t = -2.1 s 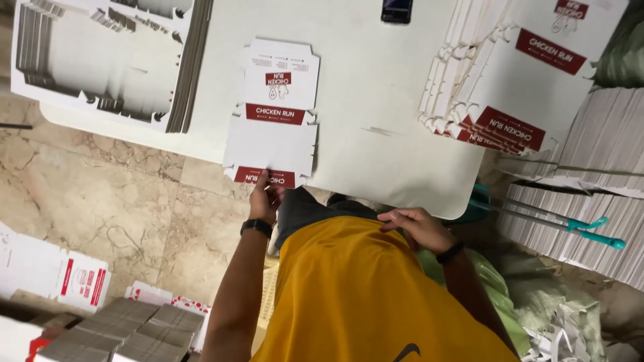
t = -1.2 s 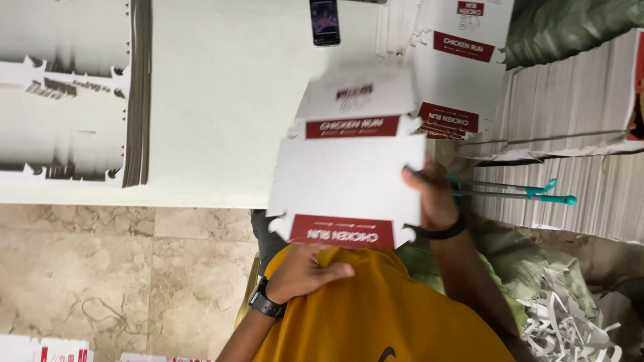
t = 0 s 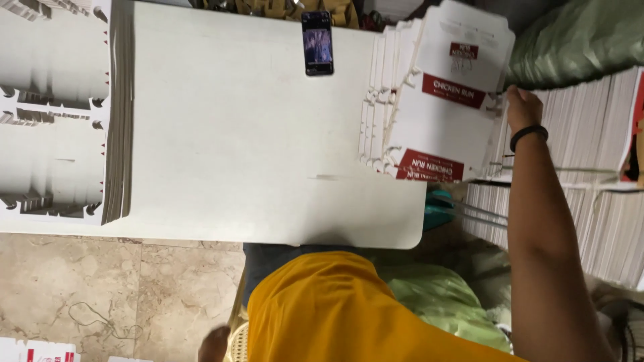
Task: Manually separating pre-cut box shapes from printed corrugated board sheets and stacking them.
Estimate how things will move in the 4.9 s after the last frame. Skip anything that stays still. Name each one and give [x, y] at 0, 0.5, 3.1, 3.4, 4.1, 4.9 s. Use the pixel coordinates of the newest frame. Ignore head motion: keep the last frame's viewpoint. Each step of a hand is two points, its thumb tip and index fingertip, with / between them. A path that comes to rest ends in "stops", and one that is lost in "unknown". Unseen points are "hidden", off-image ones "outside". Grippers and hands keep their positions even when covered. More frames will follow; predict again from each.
left hand: [230, 324]/[229, 323] [247, 344]/[247, 345] outside outside outside outside
right hand: [512, 87]/[513, 87] [502, 54]/[486, 68] unknown

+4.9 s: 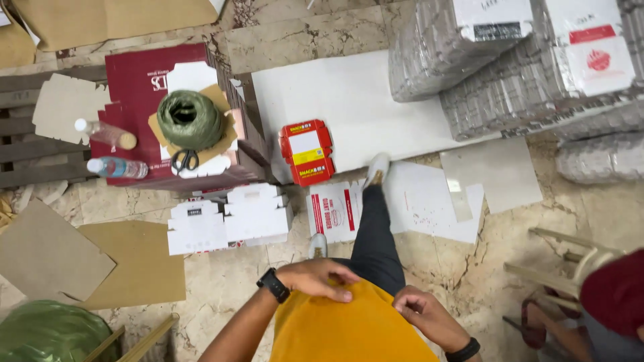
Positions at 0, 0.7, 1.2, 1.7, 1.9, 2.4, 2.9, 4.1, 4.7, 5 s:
left hand: [348, 297]/[359, 282] outside/[473, 38] outside outside outside outside outside outside outside outside
right hand: [395, 301]/[389, 309] [503, 53]/[458, 53] outside outside outside outside outside outside outside outside

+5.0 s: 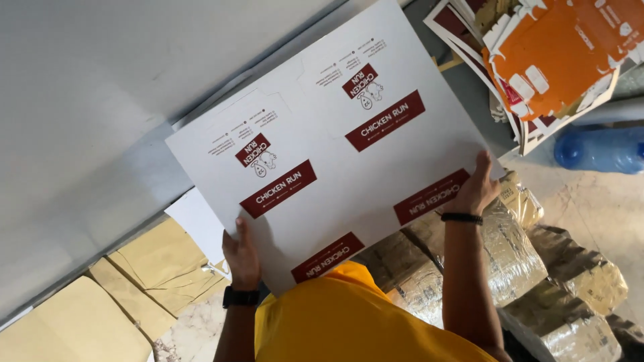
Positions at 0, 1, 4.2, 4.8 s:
bundle of printed Chicken Run sheets: [332, 151] [318, 160] outside outside
left hand: [241, 205]/[246, 212] [217, 209]/[219, 222] outside outside
right hand: [482, 143]/[480, 166] [460, 178]/[464, 183] outside outside

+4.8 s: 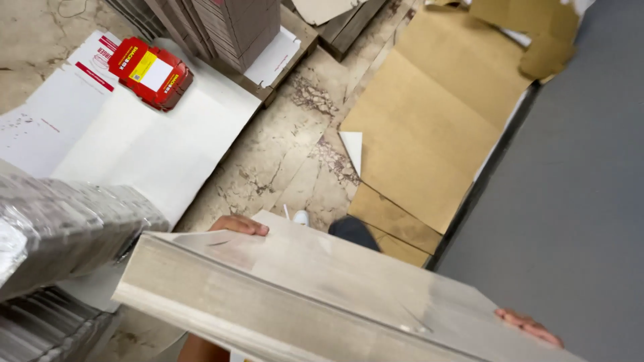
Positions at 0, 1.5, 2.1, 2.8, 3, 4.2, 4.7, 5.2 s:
bundle of printed Chicken Run sheets: [327, 297] outside outside outside outside outside outside outside
left hand: [247, 248]/[267, 226] outside outside outside outside outside outside outside
right hand: outside/[611, 336] outside outside outside outside outside outside outside

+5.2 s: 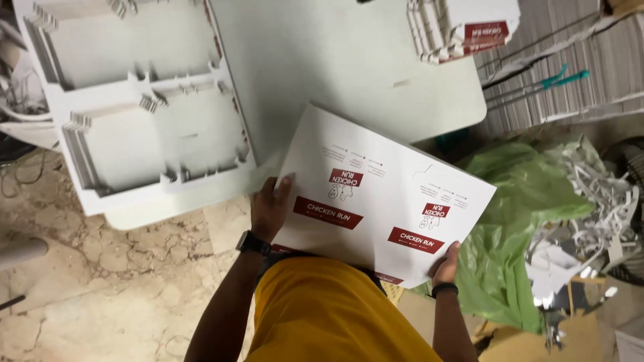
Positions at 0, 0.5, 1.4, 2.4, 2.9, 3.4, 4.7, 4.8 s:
bundle of printed Chicken Run sheets: [374, 206] [371, 120] [342, 92] [343, 89] [344, 91] [343, 93] [345, 90] [345, 88]
left hand: [288, 170]/[286, 185] [290, 113]/[282, 143] [294, 149]/[266, 150] [295, 147]/[268, 151] [291, 150]/[266, 156] [285, 152]/[265, 160] [280, 144]/[265, 148] [282, 142]/[267, 146]
right hand: [461, 233]/[436, 243] [432, 103]/[433, 117] [403, 63]/[412, 81] [424, 93]/[430, 95] [423, 103]/[432, 102] stops

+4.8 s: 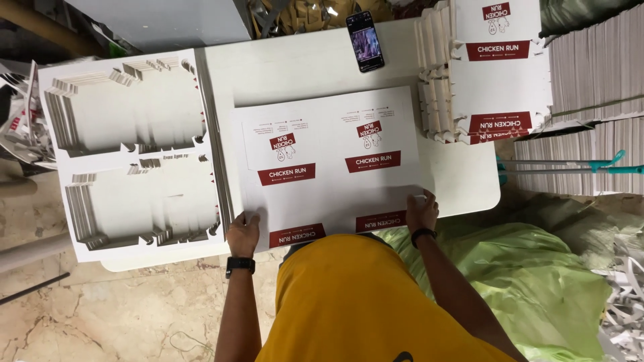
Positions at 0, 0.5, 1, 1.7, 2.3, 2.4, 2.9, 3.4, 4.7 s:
bundle of printed Chicken Run sheets: [330, 166] [328, 169] [338, 171] [327, 173] [328, 173] [328, 175] [327, 173] [331, 179] [326, 182]
left hand: [256, 216]/[245, 214] [265, 213]/[247, 214] [278, 217]/[275, 218] [278, 254]/[247, 227] [263, 261]/[247, 238] [265, 261]/[247, 237] [272, 232]/[265, 235] [278, 262]/[247, 268] [368, 239]/[365, 248]
right hand: [407, 196]/[423, 192] [412, 206]/[427, 199] [433, 201]/[437, 197] [406, 234]/[431, 208] [412, 235]/[434, 211] [412, 235]/[436, 211] [404, 197]/[420, 197] [401, 202]/[411, 204] [381, 238]/[356, 193]

